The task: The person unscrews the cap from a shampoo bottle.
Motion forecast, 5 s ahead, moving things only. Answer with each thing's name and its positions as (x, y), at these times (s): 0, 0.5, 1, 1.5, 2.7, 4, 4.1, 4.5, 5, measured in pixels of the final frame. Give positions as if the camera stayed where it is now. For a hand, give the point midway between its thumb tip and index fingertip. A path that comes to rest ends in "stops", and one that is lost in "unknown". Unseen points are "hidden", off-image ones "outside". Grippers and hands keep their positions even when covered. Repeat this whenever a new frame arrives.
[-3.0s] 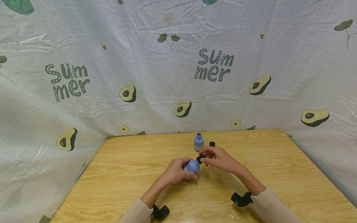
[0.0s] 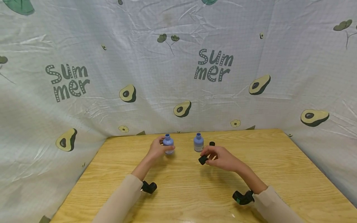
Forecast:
black bottle cap: (203, 160) (203, 160) (202, 160) (199, 158) (181, 142) (178, 146) stops
right hand: (201, 160) (200, 160) (200, 160) (197, 158) (176, 141) (176, 145) stops

